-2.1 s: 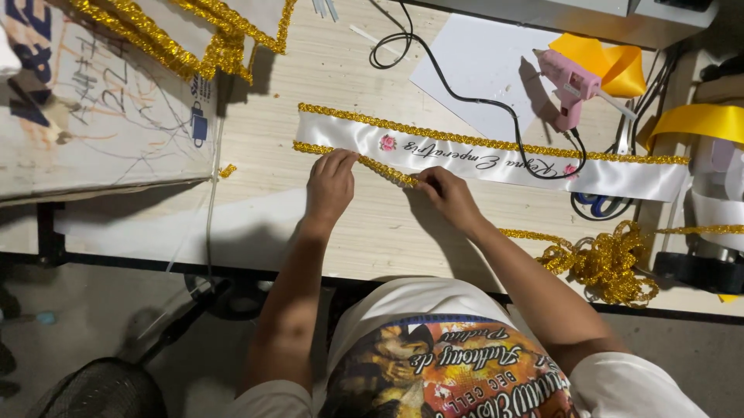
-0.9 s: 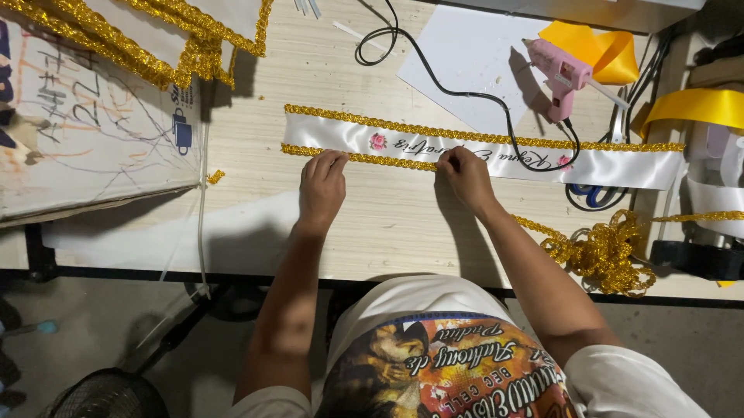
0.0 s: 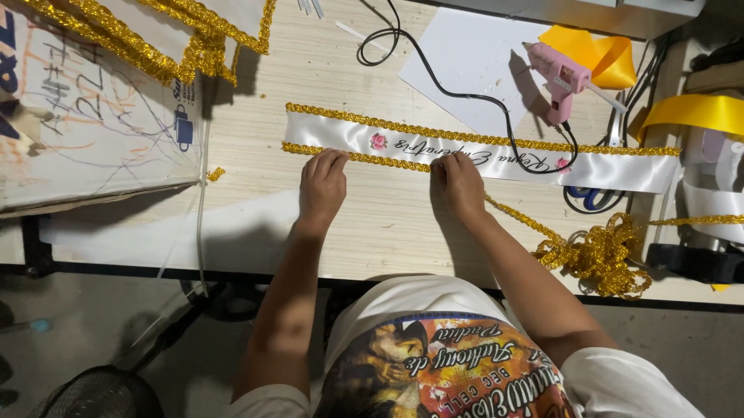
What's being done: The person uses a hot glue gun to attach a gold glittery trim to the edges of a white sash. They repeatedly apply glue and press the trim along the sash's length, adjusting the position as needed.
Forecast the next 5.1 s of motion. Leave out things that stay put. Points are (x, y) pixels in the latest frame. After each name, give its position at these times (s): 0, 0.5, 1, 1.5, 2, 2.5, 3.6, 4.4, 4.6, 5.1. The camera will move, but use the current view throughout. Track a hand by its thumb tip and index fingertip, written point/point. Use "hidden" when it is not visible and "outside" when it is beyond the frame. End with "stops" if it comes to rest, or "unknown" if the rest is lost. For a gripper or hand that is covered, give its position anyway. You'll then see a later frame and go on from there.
left hand: (339, 167)/(346, 154) (341, 165)/(344, 153) (367, 181)/(367, 155) (371, 182)/(366, 154) (367, 182)/(365, 155) (365, 182)/(362, 156) (366, 180)/(359, 153) stops
right hand: (435, 167)/(436, 165) (439, 179)/(433, 162) (439, 185)/(431, 162) (406, 186)/(401, 168) (401, 187)/(390, 164) (410, 187)/(407, 168) (441, 174)/(444, 159) (385, 182)/(387, 165) (396, 184)/(395, 165) (419, 187)/(418, 166)

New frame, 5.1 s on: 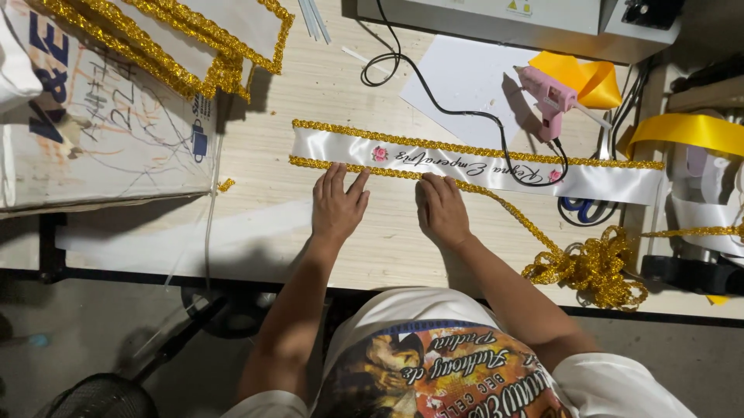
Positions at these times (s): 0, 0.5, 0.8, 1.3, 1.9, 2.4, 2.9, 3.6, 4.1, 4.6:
white satin sash with lettering: (475, 167) (475, 167) (475, 167) (475, 167) (475, 167) (475, 167) (475, 167) (464, 173) (457, 173) (451, 170)
gold glittery trim: (432, 178) (423, 178) (429, 179) (425, 181) (429, 182) (431, 181) (441, 184) (447, 190) stops
left hand: (366, 191)/(366, 168) (365, 192)/(364, 169) (366, 191)/(365, 169) (360, 191)/(362, 169) (358, 191)/(362, 170) (358, 192)/(362, 169) (357, 191)/(358, 169) (324, 169)/(320, 159) (314, 164)/(309, 153) (271, 173)/(265, 164)
right hand: (422, 199)/(421, 180) (429, 196)/(428, 176) (384, 198)/(384, 181) (373, 195)/(376, 175) (406, 202)/(405, 184) (415, 199)/(416, 184) stops

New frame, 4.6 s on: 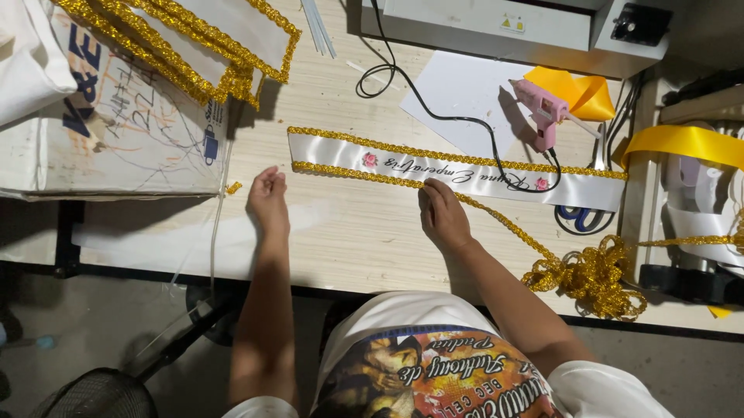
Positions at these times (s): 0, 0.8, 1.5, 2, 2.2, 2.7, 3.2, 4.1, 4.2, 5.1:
white satin sash with lettering: (456, 174) (430, 166) (425, 163) stops
gold glittery trim: (451, 194) (445, 191) (451, 194) (461, 195) (464, 193) (466, 195) (453, 203) (468, 202) (468, 202) (522, 208)
left hand: (283, 176)/(278, 168) (276, 140)/(279, 143) (313, 175)/(315, 173) (398, 182)/(393, 182) (405, 184)/(402, 178) (386, 190)/(383, 190) (385, 195)/(382, 194) (397, 191)/(387, 191) (403, 192)/(393, 190) (478, 213)/(475, 207)
right hand: (425, 201)/(425, 185) (450, 215)/(446, 204) (469, 224)/(458, 202) (471, 209)/(477, 204) (463, 205)/(468, 196) (464, 202)/(468, 193) (443, 213)/(455, 203) (397, 219)/(396, 213) (408, 218)/(409, 213) (483, 210)/(487, 207)

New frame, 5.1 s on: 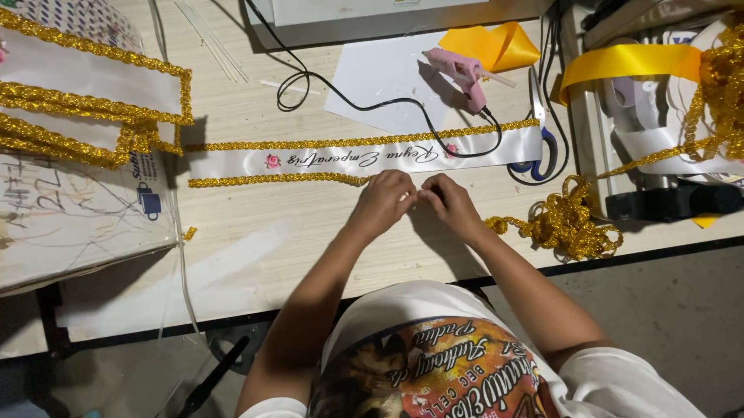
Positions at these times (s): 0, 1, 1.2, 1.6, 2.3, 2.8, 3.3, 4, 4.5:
gold glittery trim: (416, 194) (388, 195) (402, 192) (470, 216) (397, 235) (375, 211) (375, 211) (367, 210) (336, 207)
pink hot glue gun: (462, 72) (462, 72) (462, 72) (462, 72) (462, 72) (462, 72) (462, 72) (466, 67) (475, 44)
left hand: (415, 198)/(410, 194) (198, 196)/(195, 197) (297, 219)/(281, 217) (430, 227)/(424, 229) (318, 274)/(316, 263) (340, 183)/(331, 170) (326, 189)/(322, 183) stops
right hand: (423, 193)/(427, 189) (495, 200)/(497, 194) (477, 199)/(474, 195) (451, 219)/(449, 208) (561, 212)/(567, 192) (419, 177)/(412, 166) (428, 182)/(422, 168) (474, 90)/(485, 81) (476, 64)/(487, 60)

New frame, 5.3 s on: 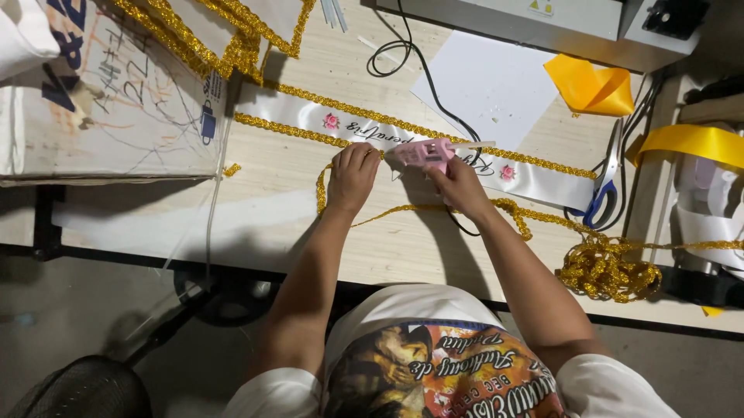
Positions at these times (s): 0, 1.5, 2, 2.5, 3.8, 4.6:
gold glittery trim: (424, 207) (431, 204) (454, 204) (470, 204) (501, 206) (518, 189)
pink hot glue gun: (428, 154) (446, 159) (464, 166) (484, 172) (521, 188) (560, 118)
left hand: (379, 161)/(378, 153) (376, 158)/(375, 153) (374, 158)/(373, 153) (374, 159)/(374, 152) (374, 159)/(374, 151) (408, 214)/(404, 199)
right hand: (428, 169)/(429, 173) (446, 174)/(451, 179) (463, 180)/(467, 182) (479, 185)/(485, 199) (517, 201)/(514, 204) (538, 134)/(548, 126)

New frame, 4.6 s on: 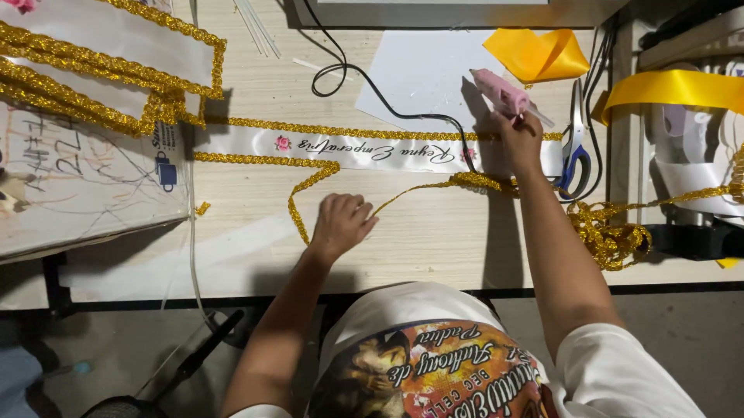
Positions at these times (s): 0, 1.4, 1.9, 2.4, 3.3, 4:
gold glittery trim: (401, 194) (365, 181) (373, 180) (377, 178) (406, 183) (407, 188)
left hand: (376, 219)/(369, 205) (380, 208)/(374, 196) (335, 182)/(337, 168) stops
right hand: (495, 114)/(505, 104) (375, 182)/(374, 187) (380, 184)/(381, 179) (398, 184)/(391, 173) (432, 187)/(428, 189) (432, 188)/(433, 186)

